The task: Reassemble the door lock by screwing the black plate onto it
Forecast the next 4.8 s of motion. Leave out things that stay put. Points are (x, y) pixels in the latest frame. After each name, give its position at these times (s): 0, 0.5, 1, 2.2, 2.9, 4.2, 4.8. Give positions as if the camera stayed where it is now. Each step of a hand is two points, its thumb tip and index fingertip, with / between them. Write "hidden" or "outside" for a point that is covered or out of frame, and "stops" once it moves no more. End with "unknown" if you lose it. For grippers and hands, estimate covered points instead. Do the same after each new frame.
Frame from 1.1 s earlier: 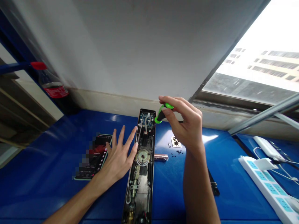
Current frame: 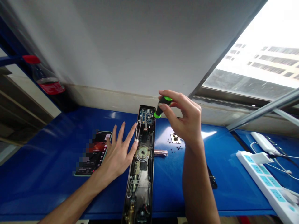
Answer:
left hand: (135, 142)/(135, 125) (136, 141)/(134, 123) (136, 141)/(134, 123) (137, 141)/(135, 128) (137, 141)/(135, 129) (137, 141)/(134, 131) (137, 143)/(136, 134)
right hand: (163, 106)/(158, 94) (163, 105)/(157, 95) (160, 106)/(156, 95) (165, 106)/(158, 86) (167, 104)/(160, 86) (167, 104)/(161, 87) (162, 104)/(161, 92)

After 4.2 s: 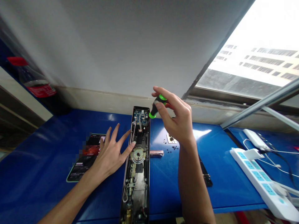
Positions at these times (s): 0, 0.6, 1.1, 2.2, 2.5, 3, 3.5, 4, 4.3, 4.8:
green and black screwdriver: (155, 110) (155, 111) (153, 110) (154, 109) (152, 108) (155, 108) (178, 102) (178, 120) stops
left hand: (132, 143)/(130, 132) (132, 145)/(132, 136) (128, 140)/(125, 132) (134, 145)/(133, 133) (134, 145)/(133, 132) (134, 144)/(134, 131) (134, 141)/(132, 126) (162, 151)/(165, 148) (165, 150)/(166, 148) (166, 149)/(164, 146)
right hand: (160, 105)/(152, 88) (154, 106)/(153, 93) (157, 105)/(150, 89) (154, 104)/(150, 91) (157, 104)/(149, 85) (156, 105)/(151, 91) (176, 104)/(183, 83) (175, 121)/(176, 113) stops

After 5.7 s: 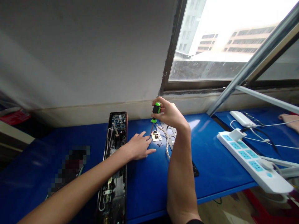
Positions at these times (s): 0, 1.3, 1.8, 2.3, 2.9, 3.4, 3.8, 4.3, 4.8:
green and black screwdriver: (155, 115) (115, 109) (111, 112) (107, 113) (99, 115) (103, 106) (90, 113) (87, 115) (84, 116)
left hand: (156, 150)/(152, 144) (107, 146)/(106, 138) (106, 147)/(107, 142) (106, 148)/(107, 146) (106, 148)/(106, 147) (104, 145)/(103, 141) (106, 147)/(111, 140) stops
right hand: (153, 116)/(154, 107) (109, 106)/(118, 92) (106, 108)/(112, 97) (101, 111)/(107, 97) (92, 115)/(98, 100) (101, 111)/(104, 85) (94, 117)/(80, 97) (92, 120)/(75, 102) (90, 121)/(71, 102)

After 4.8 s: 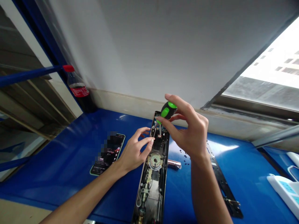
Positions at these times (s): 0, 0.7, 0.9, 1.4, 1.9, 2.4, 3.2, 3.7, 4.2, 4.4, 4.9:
green and black screwdriver: (165, 113) (179, 113) (185, 111) (180, 109) (168, 111) (164, 112) (167, 111) stops
left hand: (151, 142)/(155, 140) (148, 137)/(151, 133) (149, 138)/(153, 134) (150, 138)/(152, 133) (151, 144)/(155, 138) (151, 143)/(155, 140) (151, 142)/(156, 140) (151, 143)/(156, 140) (151, 143)/(155, 140) stops
right hand: (164, 118)/(165, 97) (171, 119)/(188, 91) (177, 115)/(196, 86) (175, 114)/(192, 85) (166, 118)/(168, 93) (164, 118)/(163, 97) (174, 110)/(168, 92) (168, 113)/(163, 96) (166, 112)/(163, 97) (169, 110)/(165, 94) (166, 112)/(163, 94)

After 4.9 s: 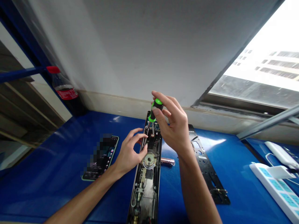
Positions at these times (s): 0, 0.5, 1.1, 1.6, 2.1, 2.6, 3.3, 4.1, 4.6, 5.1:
green and black screwdriver: (155, 111) (158, 113) (157, 112) (158, 112) (164, 112) (162, 113) (157, 111) (159, 113) (160, 115) (163, 114)
left hand: (144, 145)/(147, 138) (146, 144)/(148, 138) (145, 144)/(147, 141) (145, 144)/(147, 141) (145, 144)/(147, 144) (143, 145)/(147, 146) stops
right hand: (155, 111)/(151, 95) (152, 110)/(153, 100) (160, 111)/(154, 92) (160, 114)/(154, 96) (160, 110)/(163, 102) (159, 114)/(154, 101) (150, 110)/(154, 101) (154, 112)/(153, 108) (155, 115)/(152, 107) (162, 112)/(159, 99)

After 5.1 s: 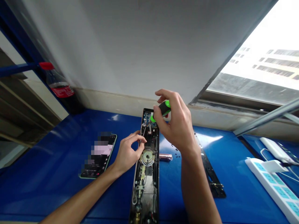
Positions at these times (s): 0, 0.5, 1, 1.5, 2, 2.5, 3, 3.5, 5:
green and black screwdriver: (160, 111) (161, 112) (159, 110) (153, 109) (152, 109) (155, 109) (151, 107) (143, 110) (185, 125)
left hand: (141, 143)/(145, 143) (142, 143)/(145, 144) (142, 143)/(145, 144) (142, 143)/(145, 144) (141, 143)/(144, 145) (140, 143)/(144, 146) (141, 143)/(145, 145) (141, 143)/(144, 145) (172, 152)/(173, 152)
right hand: (159, 108)/(156, 95) (158, 111)/(152, 100) (158, 114)/(152, 99) (155, 108)/(147, 90) (153, 108)/(148, 94) (147, 106)/(151, 99) (149, 106)/(146, 95) (140, 110)/(135, 99) (182, 123)/(182, 118)

